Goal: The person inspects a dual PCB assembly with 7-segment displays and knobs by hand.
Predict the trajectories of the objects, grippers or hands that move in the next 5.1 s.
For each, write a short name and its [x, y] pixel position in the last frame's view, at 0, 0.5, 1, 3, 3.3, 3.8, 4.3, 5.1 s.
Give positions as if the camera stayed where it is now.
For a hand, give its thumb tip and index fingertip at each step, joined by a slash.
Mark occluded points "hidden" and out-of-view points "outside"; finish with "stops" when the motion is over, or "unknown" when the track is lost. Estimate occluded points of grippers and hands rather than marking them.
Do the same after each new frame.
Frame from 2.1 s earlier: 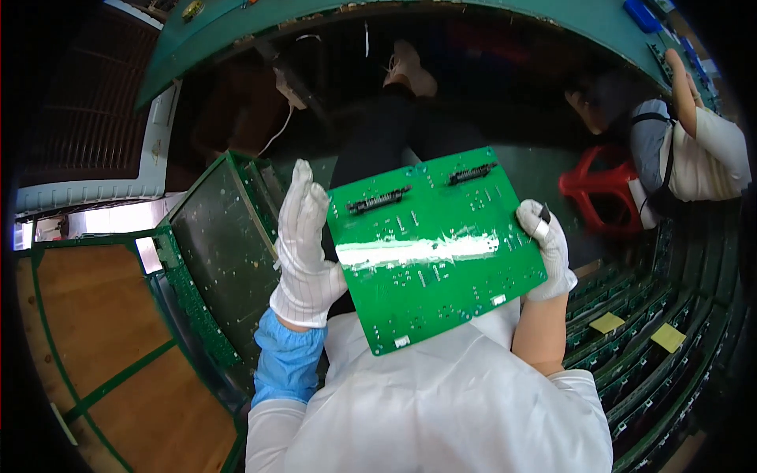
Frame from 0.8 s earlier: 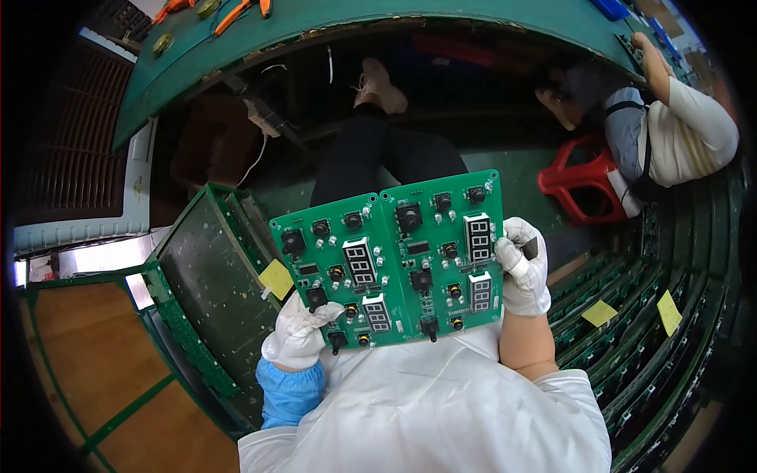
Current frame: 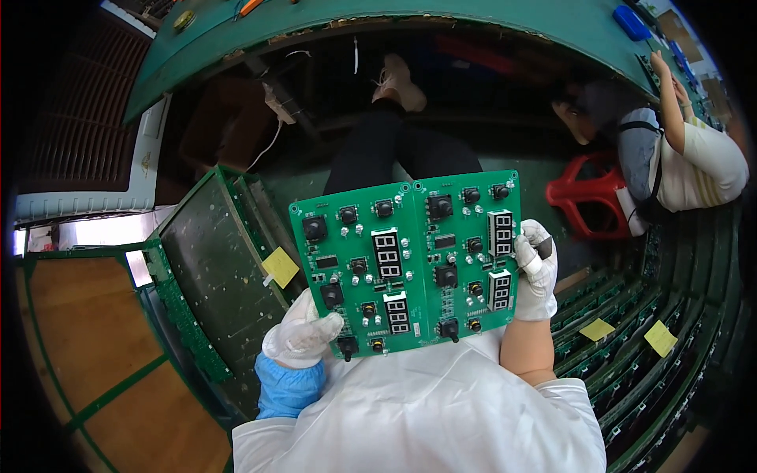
green dual circuit board with displays and knobs: [412, 267] [410, 270] [402, 263] [400, 258] stops
small dark blade: [543, 248] [538, 243] [531, 246] [532, 249] [533, 249] [529, 246] [523, 237] [521, 234]
left hand: [336, 321]/[357, 263] [317, 315]/[344, 266] [308, 305]/[338, 263] [312, 284]/[324, 259] [306, 282]/[318, 258] [305, 288]/[321, 264] [299, 291]/[316, 264] [309, 277]/[320, 257]
right hand: [516, 240]/[508, 236] [514, 233]/[507, 232] [505, 234]/[498, 233] [510, 238]/[497, 239] [511, 240]/[496, 240] [506, 233]/[495, 236] [499, 225]/[490, 229] [500, 224]/[494, 226]

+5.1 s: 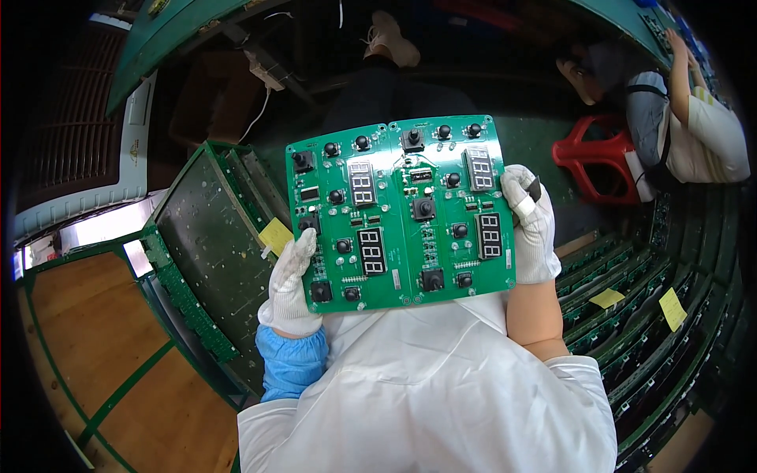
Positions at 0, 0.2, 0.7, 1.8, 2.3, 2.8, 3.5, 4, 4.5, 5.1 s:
green dual circuit board with displays and knobs: [402, 213] [405, 212] [407, 214] [408, 207] [413, 207] [418, 205] [463, 203] [482, 195] [489, 194] [490, 193]
small dark blade: [533, 189] [535, 187] [536, 183] [535, 181] [551, 182] [549, 185] [580, 194] [588, 185] [587, 181] [582, 179]
left hand: [298, 245]/[310, 222] [302, 245]/[310, 223] [317, 249]/[330, 221] [306, 249]/[315, 225] [308, 244]/[327, 216] [327, 249]/[342, 216] [373, 252]/[394, 242] [414, 260]/[419, 255] [426, 278]/[430, 238] [433, 272]/[437, 231]
right hand: [509, 178]/[502, 180] [512, 176]/[503, 178] [514, 173]/[502, 176] [514, 173]/[501, 176] [537, 169]/[513, 174] [532, 173]/[515, 173] [560, 181]/[553, 176] [572, 174]/[565, 169] [572, 166]/[564, 165] [566, 166]/[559, 163]

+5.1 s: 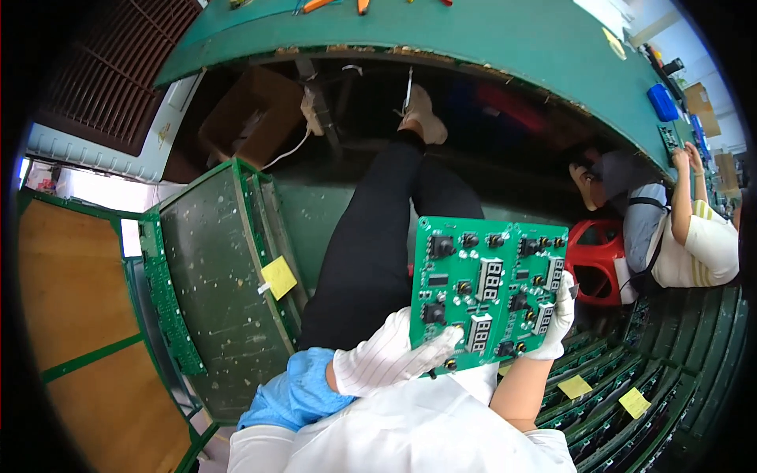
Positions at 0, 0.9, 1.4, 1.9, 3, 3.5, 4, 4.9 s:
green dual circuit board with displays and knobs: [499, 296] [492, 307] [488, 304] [490, 313] [480, 306] [480, 304] [478, 300] [474, 298]
small dark blade: [574, 291] [579, 301] [577, 299] [583, 311] hidden hidden hidden hidden
left hand: [439, 353]/[455, 322] [438, 349]/[450, 346] [393, 312]/[444, 294] [395, 325]/[422, 306] [381, 309]/[452, 290] [381, 315]/[447, 291] [380, 296]/[444, 289] [384, 294]/[439, 284]
right hand: [563, 279]/[558, 276] [569, 291]/[565, 285] [566, 287]/[561, 286] [572, 297]/[569, 293] [556, 281]/[551, 278] [553, 278]/[549, 274] [556, 280]/[551, 274] [547, 273]/[541, 272]

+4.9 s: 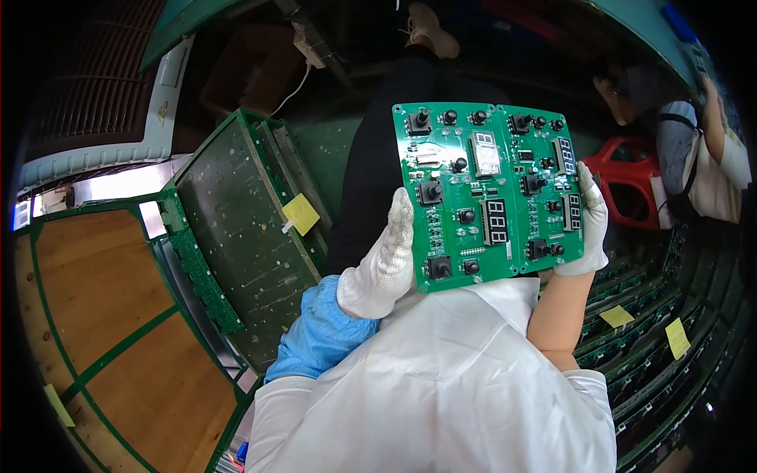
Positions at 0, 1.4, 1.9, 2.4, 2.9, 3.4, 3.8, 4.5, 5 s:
green dual circuit board with displays and knobs: [503, 193] [485, 184] [487, 181] [479, 175] [437, 143] [429, 151] [433, 150] [428, 139] [479, 143]
small dark blade: hidden [578, 175] [592, 181] [599, 187] [548, 212] [540, 208] [537, 207] [543, 202] [554, 218]
left hand: [389, 184]/[460, 178] [391, 167]/[437, 161] [394, 178]/[422, 159] [394, 206]/[420, 180] [374, 213]/[390, 177] [366, 222]/[372, 184] [368, 214]/[381, 183] [357, 204]/[376, 179] [413, 200]/[420, 161]
right hand: [583, 169]/[577, 167] [569, 163]/[560, 163] [578, 169]/[568, 165] [586, 172]/[571, 161] [528, 197]/[530, 194] [518, 204]/[515, 205] [509, 200]/[518, 208] [522, 201]/[519, 207] [536, 212]/[542, 215]

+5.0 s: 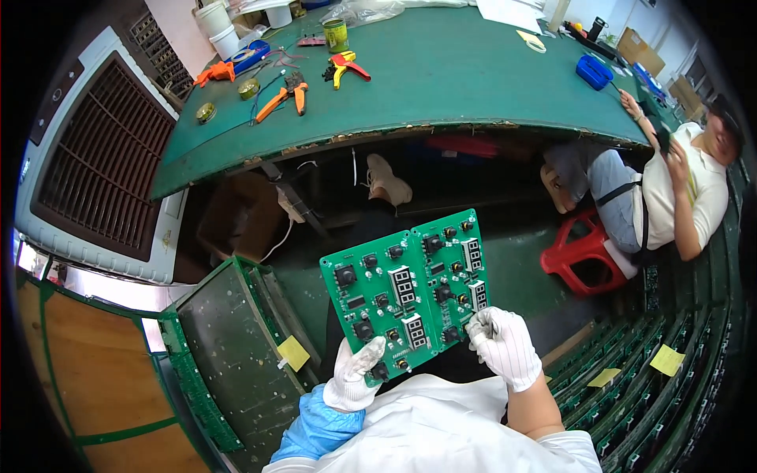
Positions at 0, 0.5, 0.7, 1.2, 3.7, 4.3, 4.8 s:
green dual circuit board with displays and knobs: [416, 294] [430, 274] [444, 271] [444, 216] hidden hidden hidden
green dual circuit board with black connectors: [218, 428] hidden hidden hidden [219, 421] [212, 418] [322, 343]
small dark blade: [487, 330] [500, 321] [506, 320] hidden hidden hidden [472, 324]
left hand: [376, 340]/[378, 314] [382, 323]/[384, 296] [396, 316]/[399, 283] [423, 281]/[405, 253] [248, 438]/[247, 436] [239, 443]/[239, 439] [312, 376]/[309, 363]
right hand: [473, 329]/[477, 331] [487, 317]/[493, 328] [494, 317]/[497, 325] [486, 294]/[474, 290] [606, 216]/[604, 215] [452, 237]/[452, 231] [456, 320]/[439, 319]

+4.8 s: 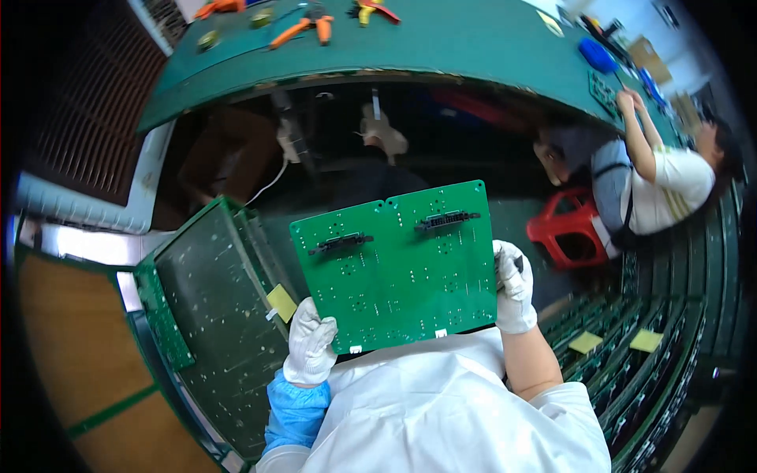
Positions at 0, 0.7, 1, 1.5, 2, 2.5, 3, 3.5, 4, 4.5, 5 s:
green dual circuit board with black connectors: [400, 271] [414, 264] [415, 265] [422, 266] [424, 268] [408, 269] [406, 271] [405, 267] [401, 260] [397, 256] [398, 254]
small dark blade: [518, 264] [510, 271] [507, 269] [505, 264] [504, 265] [497, 253] [496, 253] [501, 255] [501, 257] stops
left hand: [331, 325]/[328, 308] [348, 303]/[344, 296] [350, 305]/[348, 297] [358, 313]/[366, 299] [357, 318]/[362, 315] [348, 307]/[353, 297] [339, 302]/[349, 298] [333, 296]/[343, 294] [328, 289]/[335, 291] [321, 283]/[321, 290] [326, 282]/[328, 287]
right hand: [505, 258]/[480, 257] [493, 261]/[482, 256] [491, 258]/[483, 253] [491, 255]/[481, 248] [491, 257]/[483, 247] [482, 244]/[472, 247] [482, 245]/[472, 246] [485, 251]/[476, 249] [482, 252]/[476, 244] [477, 257]/[472, 252] [477, 261]/[473, 254]

